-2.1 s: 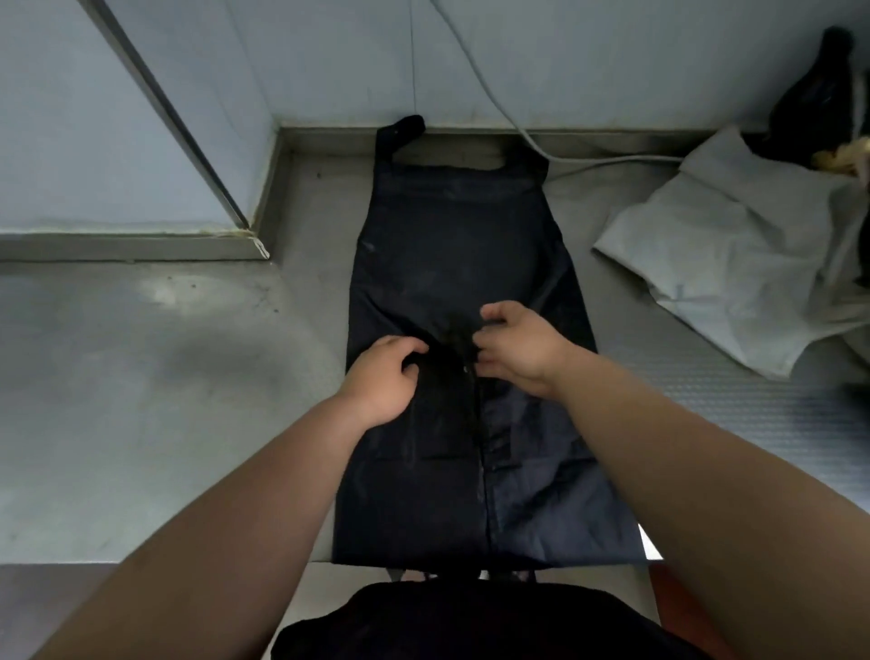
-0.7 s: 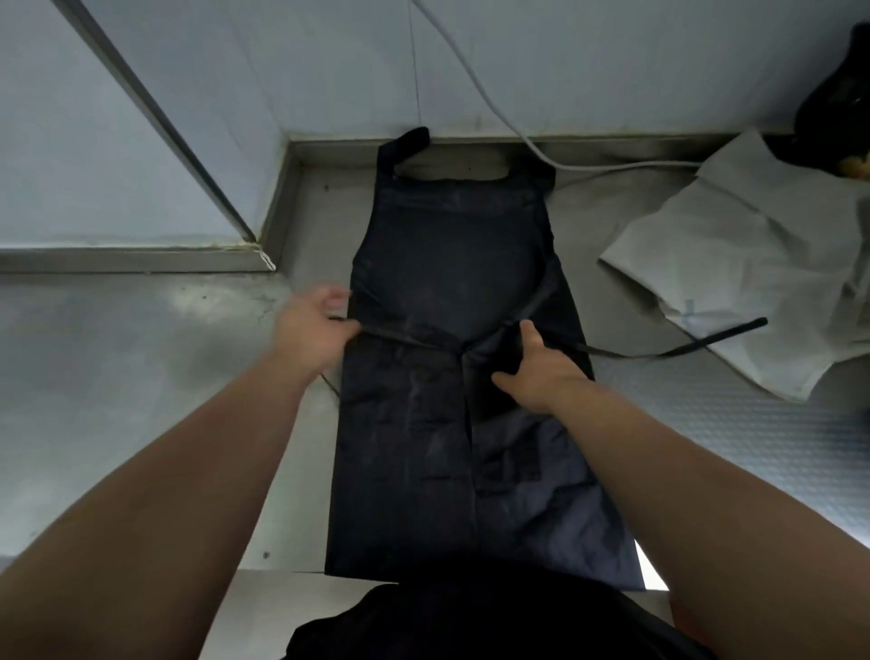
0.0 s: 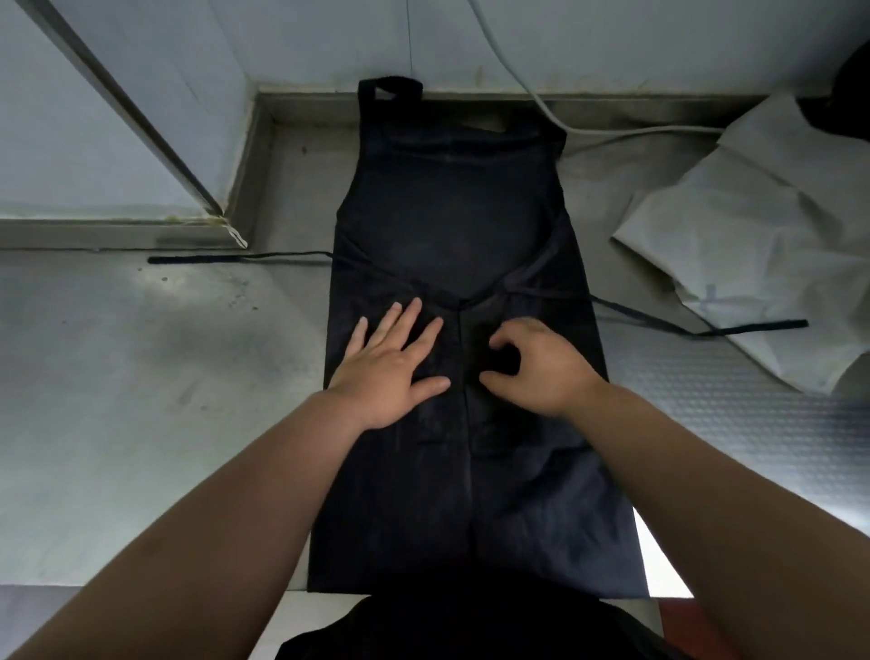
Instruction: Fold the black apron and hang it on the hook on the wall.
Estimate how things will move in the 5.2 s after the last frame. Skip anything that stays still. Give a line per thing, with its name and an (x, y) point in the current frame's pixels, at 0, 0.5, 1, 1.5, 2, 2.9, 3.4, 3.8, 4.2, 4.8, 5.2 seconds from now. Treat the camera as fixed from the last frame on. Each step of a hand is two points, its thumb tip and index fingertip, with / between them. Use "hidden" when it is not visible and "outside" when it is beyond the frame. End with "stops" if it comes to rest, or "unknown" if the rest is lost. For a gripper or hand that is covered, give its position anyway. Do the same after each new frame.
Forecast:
black apron with gold print: (462, 340) (459, 322) (463, 363) (458, 386) (452, 381) (454, 402) (464, 376) (469, 365) (468, 358) (468, 377) (473, 380)
left hand: (446, 375)/(440, 314) (410, 336)/(416, 319) (419, 455)/(420, 414) (367, 549)/(370, 506) (388, 523)/(392, 477) (360, 592)/(388, 560) (332, 509)/(340, 497) (329, 490)/(333, 472) (324, 484)/(314, 480) (351, 597)/(387, 522) (332, 551)/(362, 543)
right hand: (480, 377)/(484, 338) (487, 346)/(495, 320) (493, 441)/(496, 389) (486, 536)/(489, 476) (464, 511)/(474, 475) (501, 614)/(482, 545) (575, 545)/(553, 526) (599, 533)/(592, 528) (602, 513)/(628, 491) (568, 590)/(560, 494) (611, 573)/(586, 522)

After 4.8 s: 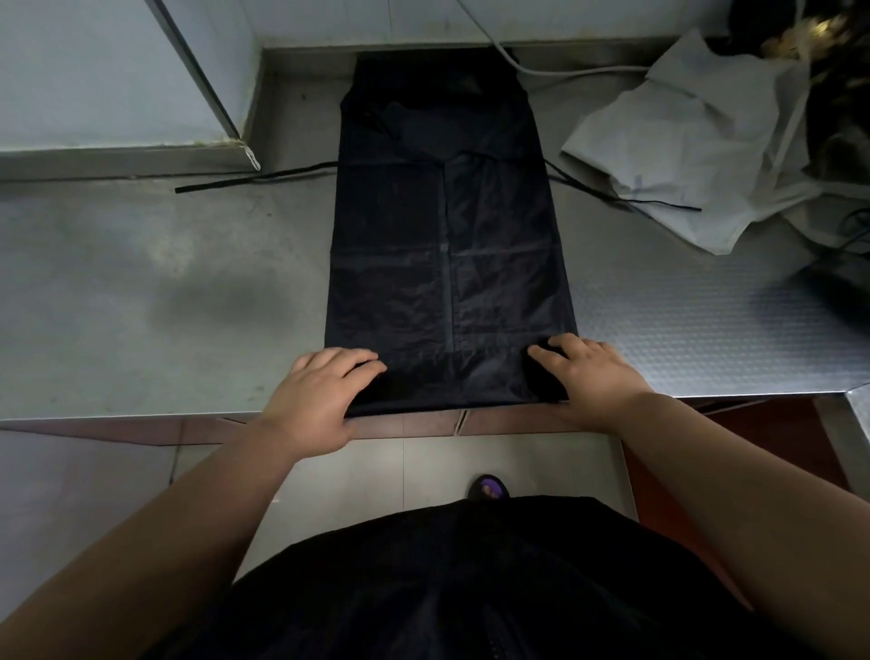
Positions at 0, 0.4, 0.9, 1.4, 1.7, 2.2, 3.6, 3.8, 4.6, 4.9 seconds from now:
black apron with gold print: (444, 238) (446, 228) (446, 223) (447, 221) (447, 221) (442, 227) (444, 228) (450, 229) (458, 256) (457, 255)
left hand: (359, 420)/(385, 363) (343, 375)/(366, 358) (335, 327)/(332, 333) (333, 351)/(363, 321) (389, 379)/(376, 322) (341, 329)/(345, 331) (406, 369)/(398, 312) (410, 370)/(396, 303) (377, 361)/(400, 321) (446, 390)/(426, 325)
right hand: (531, 402)/(523, 337) (561, 377)/(543, 351) (562, 332)/(578, 314) (526, 341)/(523, 313) (529, 332)/(526, 314) (565, 351)/(551, 341) (484, 365)/(495, 306) (497, 333)/(496, 308) (537, 338)/(508, 296) (506, 354)/(498, 318)

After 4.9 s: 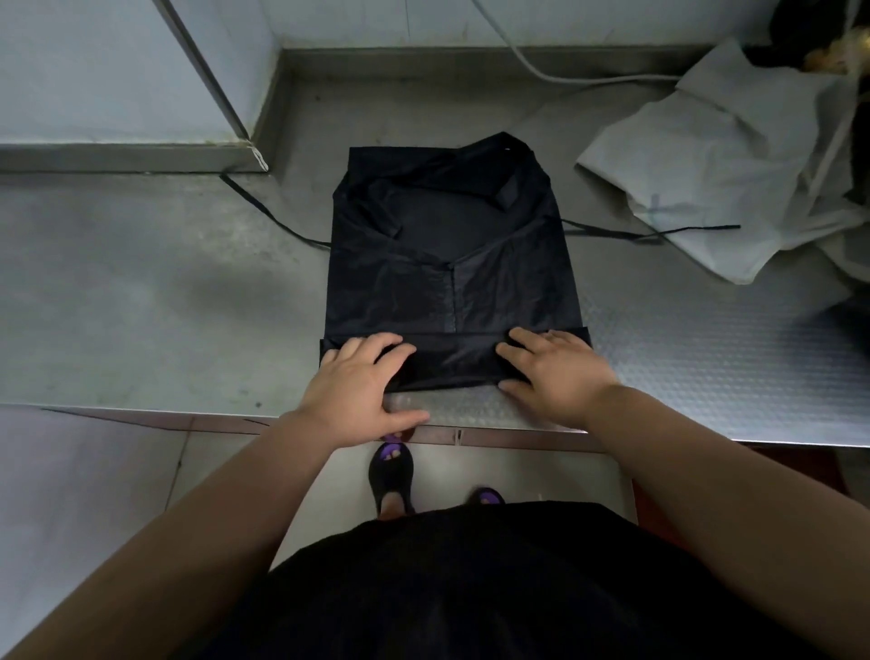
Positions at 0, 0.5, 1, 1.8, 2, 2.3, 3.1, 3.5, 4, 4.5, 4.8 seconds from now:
black apron with gold print: (451, 269) (444, 257) (443, 257) (443, 256) (443, 259) (439, 257) (441, 229) (438, 234) (447, 292) (453, 314) (452, 310)
left hand: (429, 408)/(416, 339) (388, 315)/(377, 312) (397, 324)/(403, 305) (382, 299)/(379, 263) (351, 294)/(340, 264) (308, 287)/(272, 263) (358, 261)/(363, 222) (391, 297)/(397, 270) (380, 323)/(386, 331) (396, 309)/(365, 302) (375, 267)/(371, 279)
right hand: (495, 376)/(492, 336) (506, 318)/(515, 286) (503, 313)/(496, 294) (519, 290)/(519, 271) (534, 283)/(555, 276) (540, 286)/(564, 255) (516, 265)/(506, 221) (485, 282)/(490, 264) (509, 338)/(513, 328) (527, 274)/(553, 295) (534, 223)/(541, 235)

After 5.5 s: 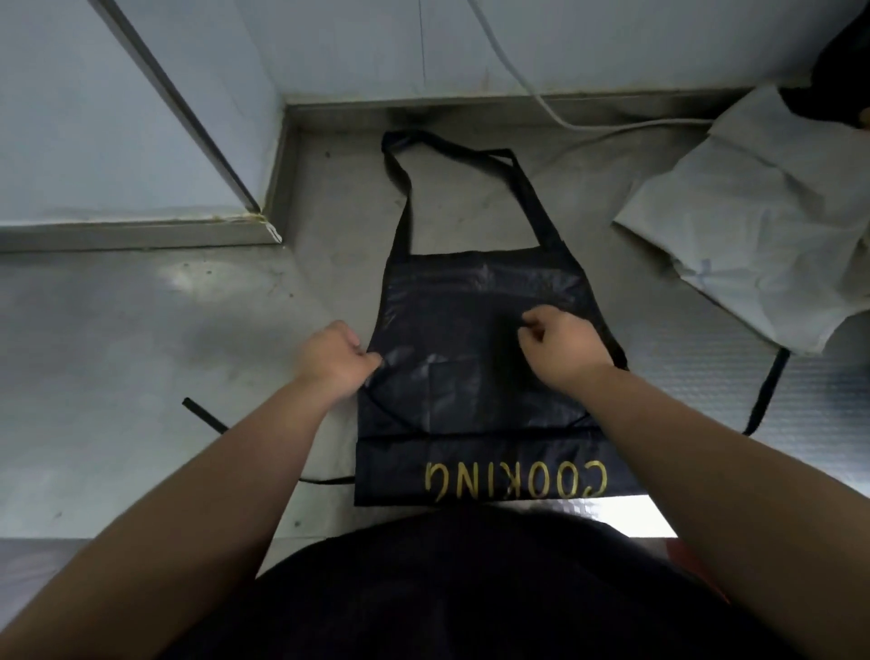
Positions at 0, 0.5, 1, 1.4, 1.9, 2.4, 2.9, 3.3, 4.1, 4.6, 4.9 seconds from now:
black apron with gold print: (485, 377) (488, 373) (487, 371) (480, 343) (475, 333) (462, 331) (463, 345) (462, 345) (448, 352) (447, 346) (442, 314)
left hand: (377, 355)/(362, 345) (417, 376)/(408, 359) (465, 504)/(452, 419) (411, 377)/(399, 356) (455, 441)/(431, 369) (394, 357)/(411, 313) (410, 384)/(419, 359) (389, 345)/(393, 316) (339, 353)/(304, 316) (409, 387)/(396, 326) (378, 300)/(364, 291)
right hand: (524, 322)/(523, 306) (532, 423)/(549, 396) (538, 492)/(534, 433) (554, 370)/(548, 339) (522, 392)/(520, 357) (522, 345)/(511, 303) (507, 375)/(522, 363) (540, 332)/(532, 319) (491, 361)/(498, 316) (480, 356)/(486, 329) (495, 303)/(499, 279)

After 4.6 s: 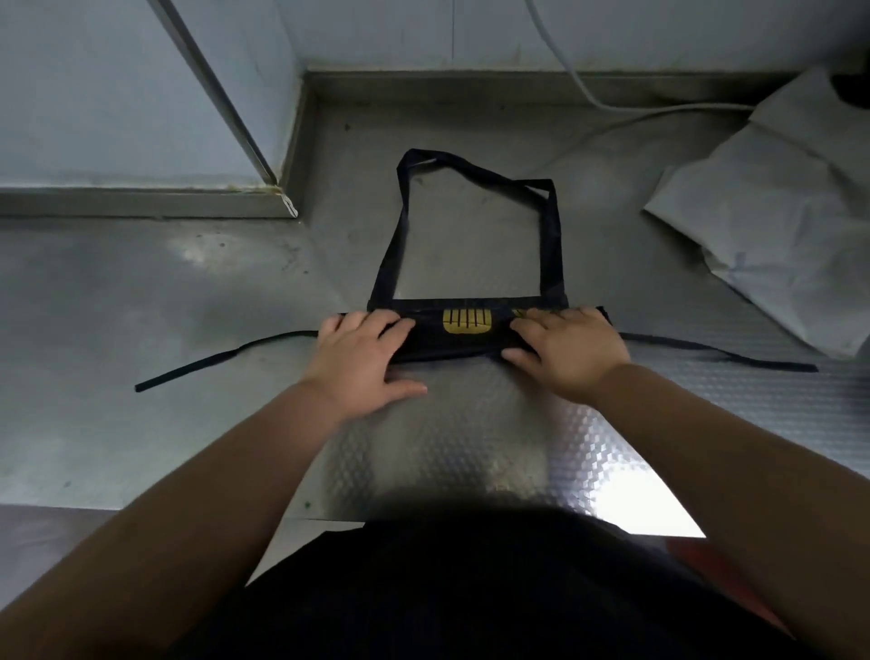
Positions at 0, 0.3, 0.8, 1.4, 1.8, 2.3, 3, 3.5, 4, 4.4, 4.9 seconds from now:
black apron with gold print: (466, 331) (463, 298) (453, 299) (496, 310) (500, 312) (497, 314) (466, 320) stops
left hand: (426, 371)/(414, 308) (397, 280)/(382, 271) (392, 271)/(380, 299) (428, 318)/(429, 265) (420, 319)/(431, 266) (420, 322)/(431, 266) (428, 329)/(431, 271) (452, 314)/(443, 282) (468, 323)/(457, 308) (453, 281)/(454, 288) (475, 286)/(485, 293)
right hand: (501, 343)/(507, 315) (519, 288)/(523, 265) (512, 318)/(488, 287) (532, 313)/(599, 277) (565, 287)/(580, 307) (540, 293)/(554, 302) (515, 337)/(503, 314) (485, 325)/(486, 315) (474, 317)/(466, 288) (472, 295)/(484, 317) (474, 297)/(466, 320)

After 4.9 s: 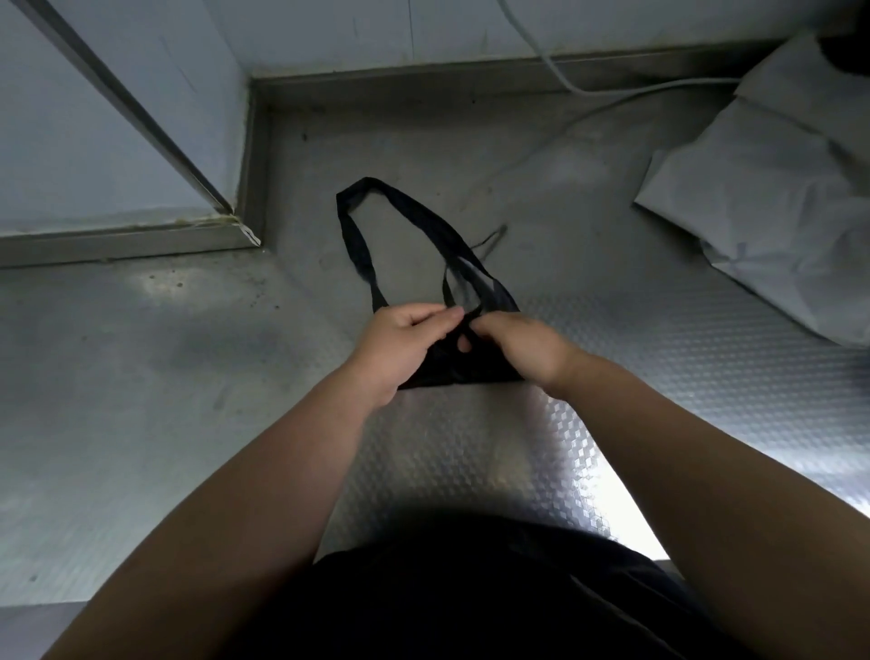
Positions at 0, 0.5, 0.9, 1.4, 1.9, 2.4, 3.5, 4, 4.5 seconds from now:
black apron with gold print: (458, 354) (452, 354) (454, 352) (455, 362) (449, 375) (449, 379) (482, 335) (448, 343) (462, 301)
left hand: (464, 312)/(475, 319) (458, 314)/(468, 322) (451, 322)/(459, 321) (391, 331)/(398, 336) (395, 367)/(344, 356) (436, 417)/(409, 367) (387, 275)/(413, 310) (366, 344)/(379, 343) (409, 237)/(432, 285)
right hand: (464, 324)/(457, 351) (456, 333)/(495, 352) (464, 296)/(494, 306) (552, 363)/(537, 368) (559, 316)/(616, 320) (480, 406)/(481, 342) (528, 337)/(513, 318) (498, 341)/(485, 321) (509, 296)/(495, 278)

